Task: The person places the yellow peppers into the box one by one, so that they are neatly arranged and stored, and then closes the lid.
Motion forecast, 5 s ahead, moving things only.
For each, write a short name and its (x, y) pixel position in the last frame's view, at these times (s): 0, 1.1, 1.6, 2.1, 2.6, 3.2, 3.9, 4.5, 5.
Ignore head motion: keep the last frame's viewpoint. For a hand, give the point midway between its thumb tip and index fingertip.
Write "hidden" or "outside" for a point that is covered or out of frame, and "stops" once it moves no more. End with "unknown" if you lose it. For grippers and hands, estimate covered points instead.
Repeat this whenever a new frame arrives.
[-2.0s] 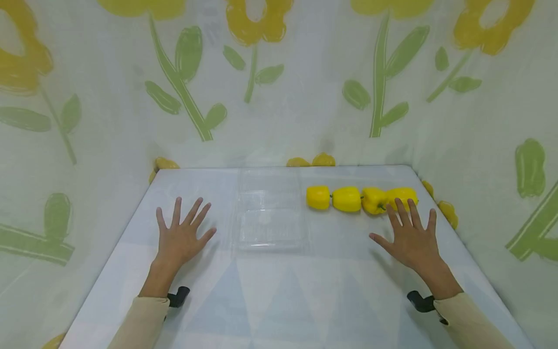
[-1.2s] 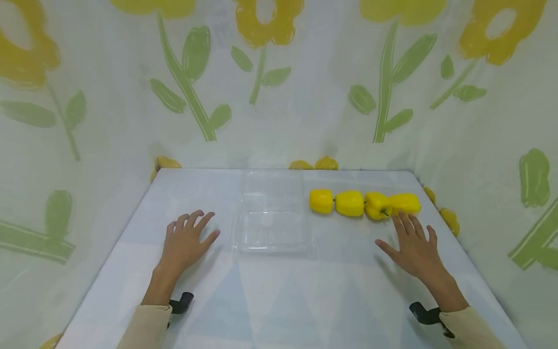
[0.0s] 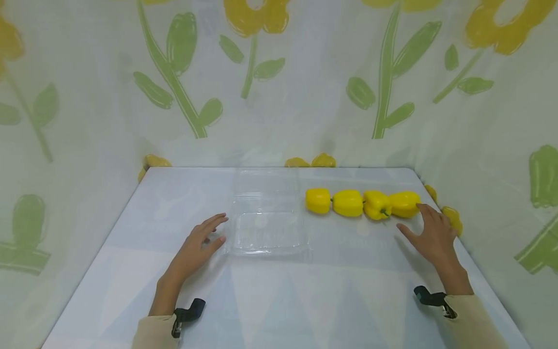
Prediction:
yellow bell pepper: (405, 204) (406, 203) (408, 204) (415, 205) (419, 205) (416, 205) (406, 207) (396, 205) (387, 204)
right hand: (408, 215) (409, 202) (413, 203) (422, 204) (428, 205) (425, 205) (415, 206) (404, 205) (395, 204)

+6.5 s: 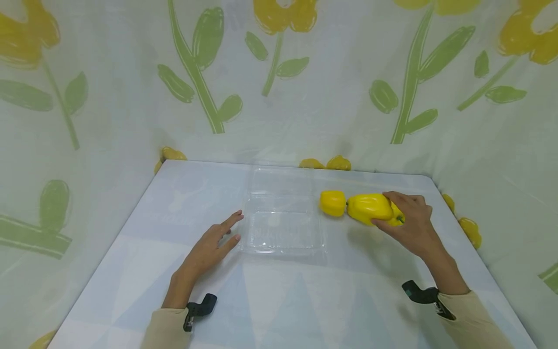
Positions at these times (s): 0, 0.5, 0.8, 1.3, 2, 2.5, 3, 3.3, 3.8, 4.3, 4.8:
yellow bell pepper: (371, 208) (358, 208) (346, 207) (330, 207) (311, 206) (295, 208) (283, 208) (275, 209) (269, 211) (266, 213) (265, 212)
right hand: (378, 210) (363, 209) (352, 209) (334, 209) (313, 206) (296, 208) (284, 208) (277, 208) (270, 209) stops

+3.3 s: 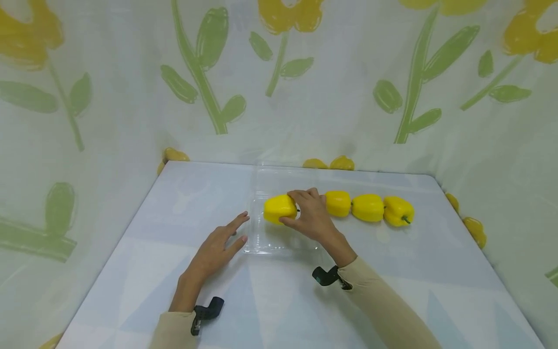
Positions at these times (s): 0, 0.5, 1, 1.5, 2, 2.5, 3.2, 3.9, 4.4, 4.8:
yellow bell pepper: (280, 209) (274, 212) (270, 214) (269, 213) (272, 215) stops
right hand: (282, 208) (275, 210) (272, 212) (271, 211) (272, 214) (281, 216) (310, 214) (342, 210) (359, 209) (370, 206)

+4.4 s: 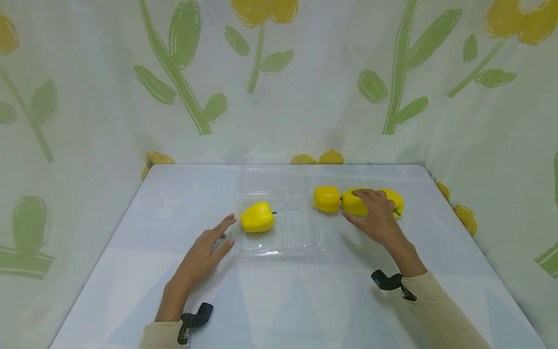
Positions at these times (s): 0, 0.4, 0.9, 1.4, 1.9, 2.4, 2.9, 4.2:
right hand: (346, 204) (358, 201) (370, 199) (381, 199) (389, 199) (391, 201) (396, 204) (400, 206)

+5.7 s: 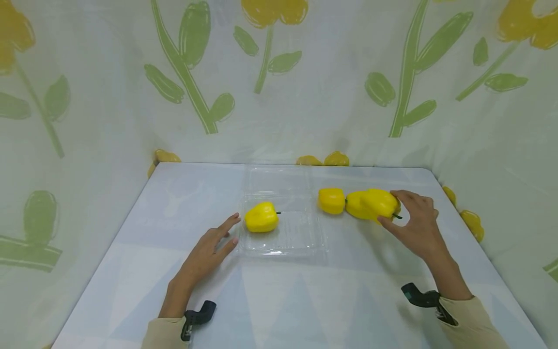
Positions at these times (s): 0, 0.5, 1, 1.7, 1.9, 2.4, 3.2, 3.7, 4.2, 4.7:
yellow bell pepper: (380, 206) (362, 203) (348, 202) (335, 204) (332, 203) (323, 202) (307, 203) (300, 205) (297, 208) (296, 211)
right hand: (384, 207) (367, 205) (354, 204) (341, 205) (338, 205) (329, 204) (312, 204) (304, 205) (301, 207) (300, 210)

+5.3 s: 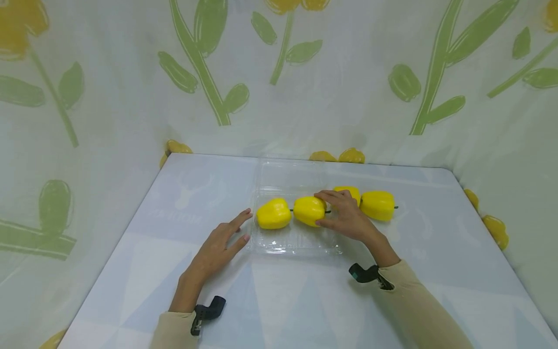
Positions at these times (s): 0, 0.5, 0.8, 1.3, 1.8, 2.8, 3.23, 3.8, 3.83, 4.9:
right hand: (313, 210) (314, 210) (314, 209) (325, 206) (339, 203) (365, 203) (373, 202) (379, 202) (380, 202) (386, 206)

